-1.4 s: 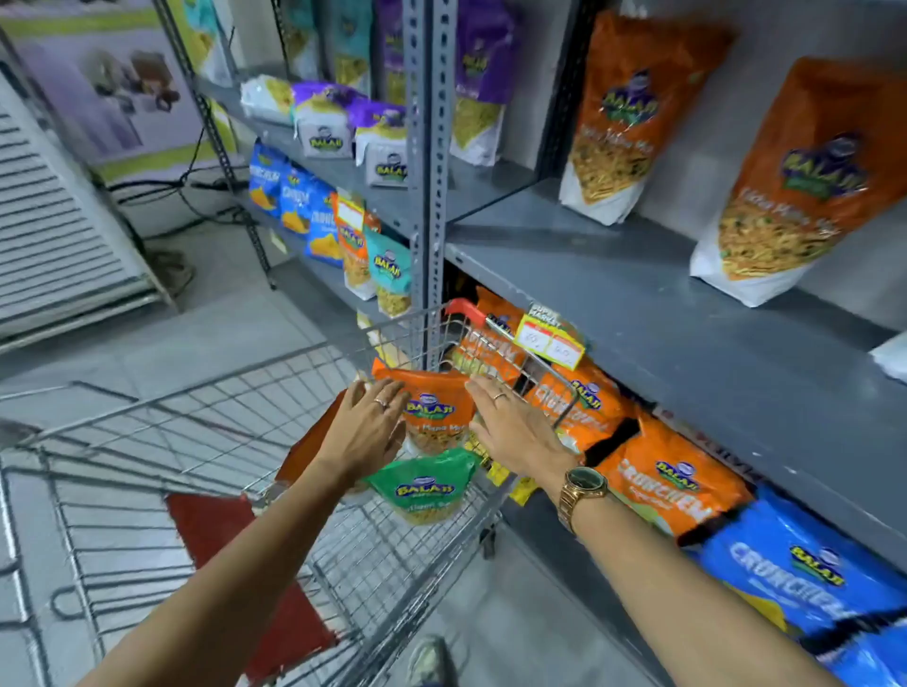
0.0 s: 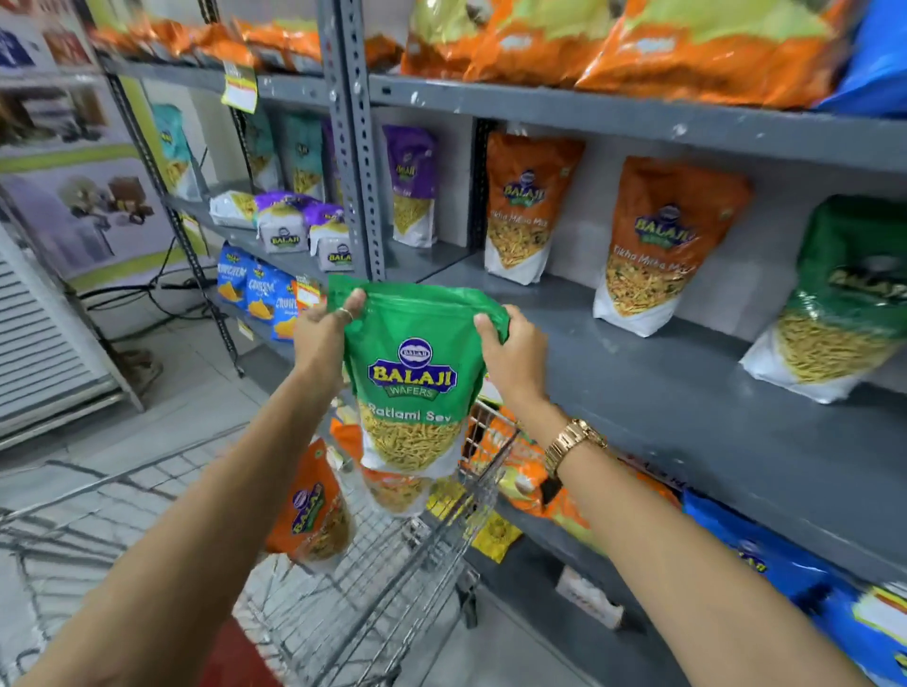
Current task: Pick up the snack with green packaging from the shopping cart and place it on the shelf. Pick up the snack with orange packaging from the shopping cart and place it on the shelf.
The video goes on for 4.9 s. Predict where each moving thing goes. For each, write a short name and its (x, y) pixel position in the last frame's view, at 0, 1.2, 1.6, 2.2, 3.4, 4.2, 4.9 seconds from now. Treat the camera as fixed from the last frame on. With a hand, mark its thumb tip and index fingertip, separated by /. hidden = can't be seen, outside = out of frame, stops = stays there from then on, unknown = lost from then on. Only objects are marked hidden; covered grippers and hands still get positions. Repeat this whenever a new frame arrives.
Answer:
green Balaji Ratlami Sev pouch: (414, 377) outside outside outside stops
orange Balaji Tikha Mitha Mix pouch: (388, 480) (388, 480) (388, 480) (388, 480) (390, 474) (429, 334) (636, 328)
left hand: (363, 295)/(356, 304) outside/(857, 286) outside/(858, 283) (575, 331)/(565, 332) (343, 433)/(350, 429) (387, 238)/(382, 228) (613, 212)/(606, 207)
right hand: (477, 313)/(493, 311) outside outside (687, 361)/(695, 340) (423, 424)/(416, 422) (489, 252)/(493, 261) (739, 234)/(740, 239)

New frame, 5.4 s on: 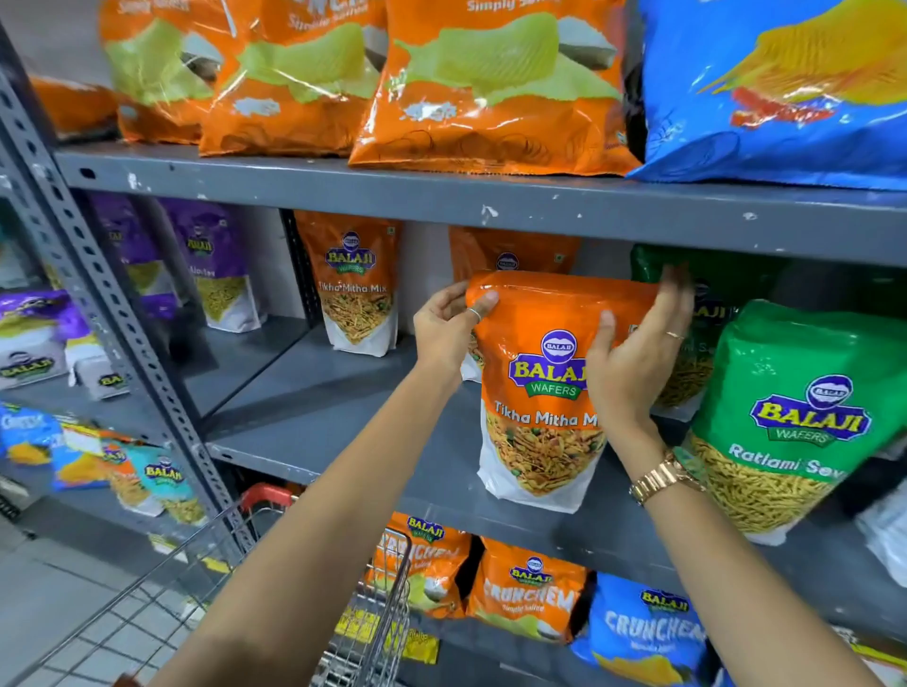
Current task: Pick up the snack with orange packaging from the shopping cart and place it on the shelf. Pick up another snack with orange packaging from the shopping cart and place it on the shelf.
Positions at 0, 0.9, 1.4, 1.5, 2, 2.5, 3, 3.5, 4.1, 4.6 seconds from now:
orange Balaji Tikha Mitha Mix pouch: outside outside outside outside outside (95, 584) (283, 371) (312, 360) (303, 340) (285, 323)
left hand: (490, 292)/(474, 286) (79, 674)/(64, 665) outside outside outside (76, 476)/(63, 482) (230, 279)/(231, 288) (288, 341)/(279, 340) (287, 403)/(290, 392) (270, 386)/(274, 381)
right hand: (610, 308)/(648, 274) (196, 594)/(178, 554) outside outside (177, 659)/(167, 675) (225, 446)/(225, 456) (351, 283)/(357, 289) (343, 386)/(359, 372) (318, 405)/(346, 373) (303, 389)/(333, 355)

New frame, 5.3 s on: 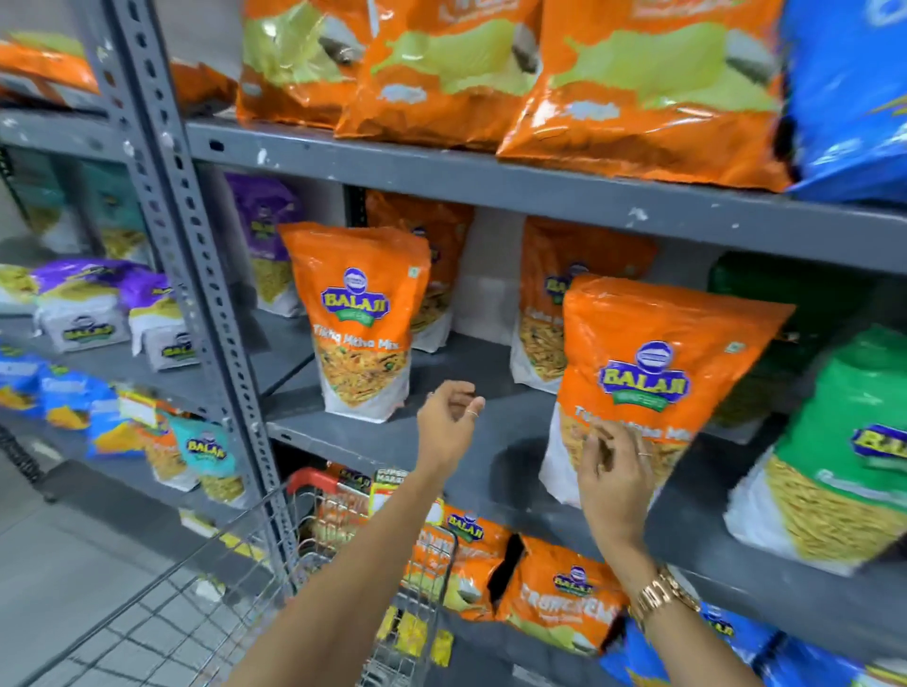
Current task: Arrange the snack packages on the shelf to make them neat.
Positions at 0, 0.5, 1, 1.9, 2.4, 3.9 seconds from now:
green Balaji Ratlami Sev pouch: (843, 460) (843, 460) (843, 460) (843, 460) (840, 446) outside
orange Balaji Tikha Mitha Mix pouch: (641, 392) (621, 399) (551, 367) (559, 366) stops
left hand: (482, 400)/(475, 394) (590, 462)/(565, 423) (519, 427)/(496, 394) (630, 453)/(613, 429) (788, 513)/(743, 454) (888, 332)/(890, 265)
right hand: (602, 434)/(600, 425) (632, 465)/(654, 454) (558, 432)/(587, 428) (759, 486)/(768, 473) (879, 525)/outside outside

